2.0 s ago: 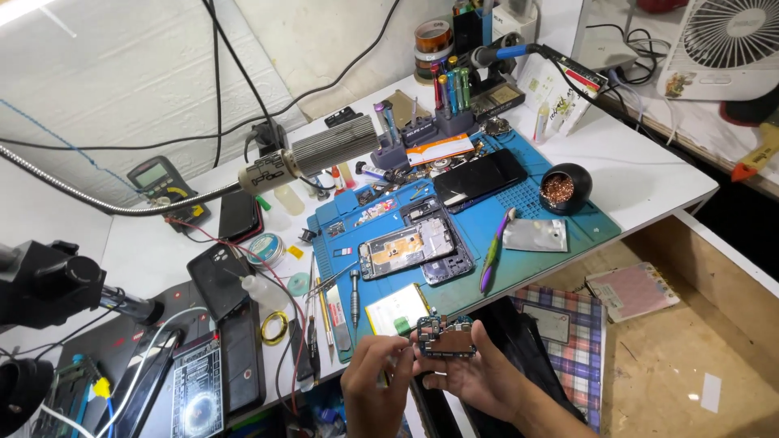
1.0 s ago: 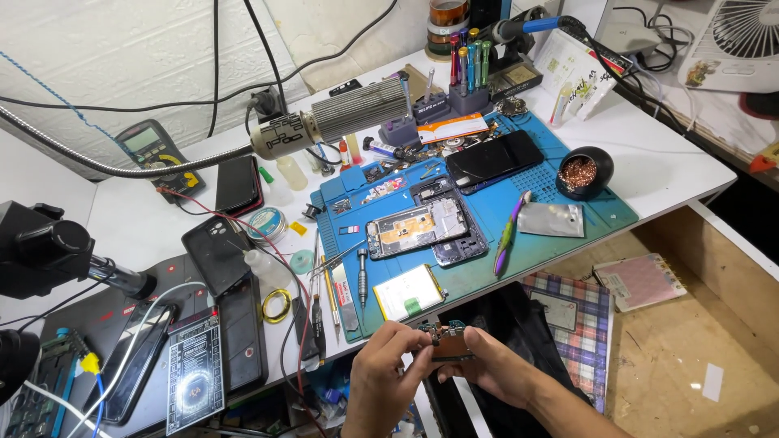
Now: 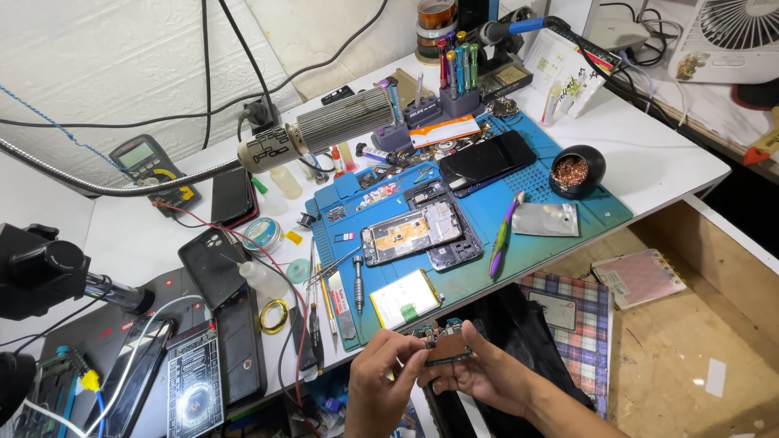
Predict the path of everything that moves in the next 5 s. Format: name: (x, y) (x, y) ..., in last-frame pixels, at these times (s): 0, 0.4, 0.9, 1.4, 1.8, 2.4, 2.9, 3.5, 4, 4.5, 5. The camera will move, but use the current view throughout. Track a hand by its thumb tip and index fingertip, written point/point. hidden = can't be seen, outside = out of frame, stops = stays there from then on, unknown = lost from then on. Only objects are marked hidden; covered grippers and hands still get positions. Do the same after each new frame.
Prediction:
phone circuit board with copper shielding: (444, 346) (438, 351) (437, 350) (437, 348) (435, 349) (436, 349) (437, 346) (458, 322) (455, 327) (458, 325) (469, 319)
tiny black phone component: hidden hidden hidden hidden hidden hidden hidden (373, 285) (395, 257) (415, 233) (399, 240)
left hand: (423, 352)/(426, 348) (422, 353)/(426, 349) (419, 353)/(420, 353) (418, 350)/(420, 350) (418, 352)/(419, 352) (419, 350)/(422, 350) (418, 349)/(419, 352) (400, 278)/(400, 288) (416, 238)/(416, 249) (424, 237)/(419, 242) (425, 347)/(419, 329)
right hand: (467, 322)/(418, 356) (452, 334)/(417, 356) (446, 331)/(414, 354) (447, 330)/(412, 350) (443, 335)/(413, 353) (446, 330)/(414, 347) (453, 325)/(416, 346) (482, 304)/(435, 326) (483, 307)/(427, 324) (487, 302)/(429, 321) (505, 301)/(434, 318)

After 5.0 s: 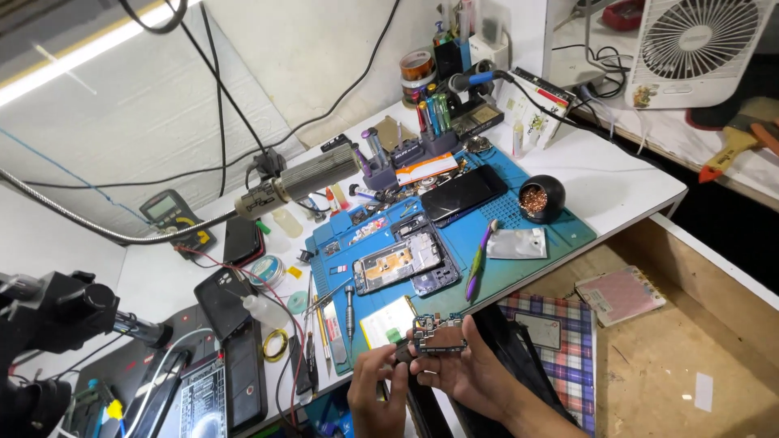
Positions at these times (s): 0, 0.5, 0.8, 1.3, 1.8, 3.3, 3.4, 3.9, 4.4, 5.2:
phone circuit board with copper shielding: (439, 336) (437, 350) (444, 361) (430, 361) (419, 348) (418, 354) (417, 354) (416, 339) (390, 334) (423, 363)
left hand: (401, 364)/(394, 347) (392, 365)/(387, 340) (419, 377)/(392, 331) (409, 370)/(400, 339) (424, 380)/(382, 329) (430, 380)/(395, 334) (430, 380)/(398, 334) (419, 369)/(394, 340) (379, 358)/(384, 361) (442, 382)/(422, 357)
right hand: (470, 317)/(410, 337) (467, 324)/(408, 356) (473, 333)/(414, 358) (471, 346)/(415, 362) (437, 353)/(404, 332) (430, 373)/(403, 329) (429, 373)/(403, 327) (410, 361)/(406, 322) (424, 337)/(402, 318) (439, 360)/(399, 356)

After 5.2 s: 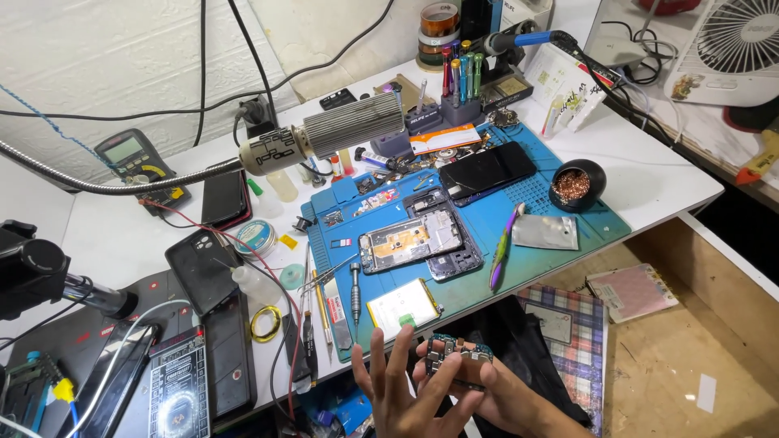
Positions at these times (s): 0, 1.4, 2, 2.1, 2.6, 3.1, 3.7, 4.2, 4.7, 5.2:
phone circuit board with copper shielding: (459, 363) (398, 333) (457, 339) (463, 338) (487, 309) (500, 308) (574, 281) (569, 282) (572, 293) (562, 290)
purple and green toothbrush: (503, 248) (503, 248) (503, 248) (503, 248) (503, 248) (503, 248) (503, 248) (513, 228) (537, 261) (527, 280)
left hand: (483, 386)/(460, 357) (374, 343)/(386, 341) (470, 376)/(451, 361) (469, 392)/(445, 350) (237, 374)/(239, 349) (356, 426)/(376, 421) (496, 341)/(497, 321) (509, 262)/(503, 259) (533, 298)/(514, 305) (327, 292)/(321, 285)
right hand: (487, 364)/(424, 351) (481, 326)/(420, 324) (463, 347)/(431, 321) (480, 326)/(440, 331) (514, 302)/(461, 293) (531, 298)/(467, 297) (623, 288)/(541, 265) (605, 286)/(544, 271) (605, 300)/(526, 276) (596, 293)/(533, 272)

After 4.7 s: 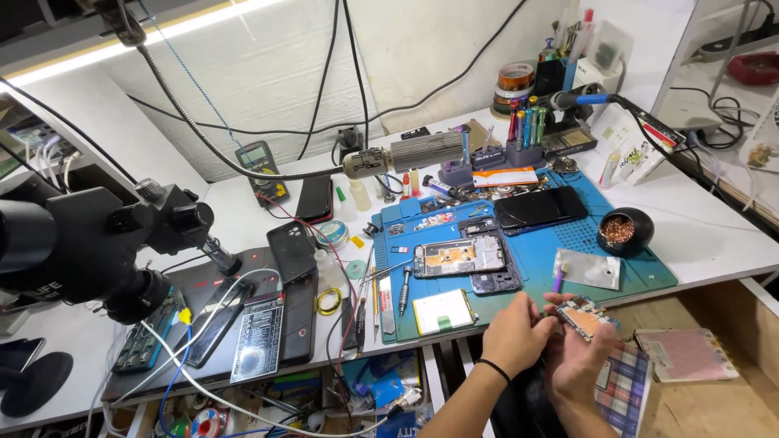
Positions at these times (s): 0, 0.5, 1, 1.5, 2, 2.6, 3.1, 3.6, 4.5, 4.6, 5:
phone circuit board with copper shielding: (587, 320) (576, 315) (574, 315) (572, 316) (569, 315) (565, 316) (574, 317) (577, 315) stops
purple and green toothbrush: (559, 287) (546, 301) (545, 304) (546, 305) (545, 303) (545, 305) (550, 308) stops
clear plastic squeeze bottle: (327, 268) (327, 268) (327, 268) (327, 268) (324, 265) (409, 270) (494, 308) (487, 307) stops
left hand: (552, 321)/(533, 323) (377, 272)/(374, 268) (278, 286)/(275, 297) (263, 279)/(264, 293) (334, 268)/(324, 248) (427, 284)/(410, 221) (528, 309)/(509, 296) (522, 302)/(499, 296) stops
right hand: (612, 326)/(549, 301) (604, 318)/(555, 297) (600, 319)/(550, 301) (600, 318)/(549, 298) (596, 319)/(550, 300) (588, 320)/(544, 299) (598, 323)/(561, 298) stops

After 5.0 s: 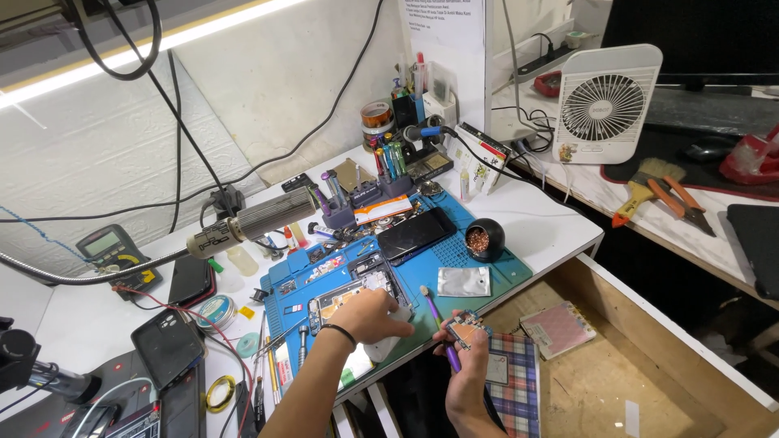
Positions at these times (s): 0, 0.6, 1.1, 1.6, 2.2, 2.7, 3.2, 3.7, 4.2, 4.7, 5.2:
phone circuit board with copper shielding: (467, 328) (471, 331) (473, 331) (451, 353) (405, 376) (384, 375) (390, 382) (394, 388) (386, 383) (385, 391) (390, 390)
purple and green toothbrush: (442, 328) (441, 330) (447, 333) (420, 341) (292, 398) outside (354, 434) outside outside outside outside
clear plastic squeeze bottle: (383, 341) (242, 341) (235, 320) (228, 319) stops
left hand: (413, 330)/(394, 324) (255, 343)/(239, 328) (240, 308)/(220, 306) (290, 351)/(301, 359) (291, 391)/(310, 392) outside/(363, 428) outside/(357, 425) outside/(356, 429) outside outside outside/(369, 433)
right hand: (481, 332)/(453, 315) (485, 329)/(457, 317) (489, 330)/(460, 317) (470, 361)/(435, 329) (429, 366)/(379, 365) (398, 383)/(369, 356) (408, 392)/(366, 372) (422, 391)/(369, 372) (405, 397)/(369, 363) (406, 399)/(362, 377) (415, 388)/(368, 382)

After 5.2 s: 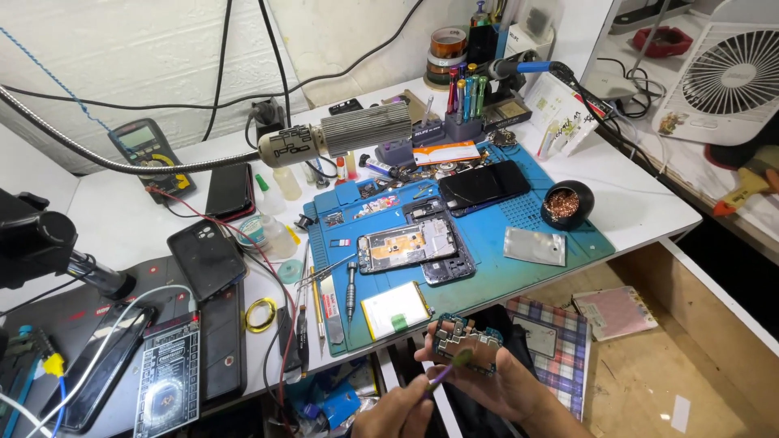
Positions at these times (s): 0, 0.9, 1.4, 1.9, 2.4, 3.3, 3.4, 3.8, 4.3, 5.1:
purple and green toothbrush: (427, 391) (418, 382) (402, 369) (404, 379) (404, 382) (399, 366) (403, 368) (401, 366) (408, 375) (396, 367)
left hand: (426, 400)/(430, 382) (416, 395)/(416, 376) (401, 381)/(400, 364) (402, 390)/(403, 373) (401, 393)/(401, 373) (398, 377)/(399, 358) (399, 381)/(400, 366) (400, 377)/(399, 358) (408, 385)/(407, 367) (396, 376)/(396, 364)
right hand: (504, 348)/(437, 332) (514, 341)/(442, 327) (513, 338)/(439, 325) (517, 338)/(449, 342) (522, 336)/(447, 324) (502, 332)/(453, 331) (502, 334)/(452, 336) (495, 329)/(449, 333) (491, 329)/(420, 335) (495, 322)/(430, 346)

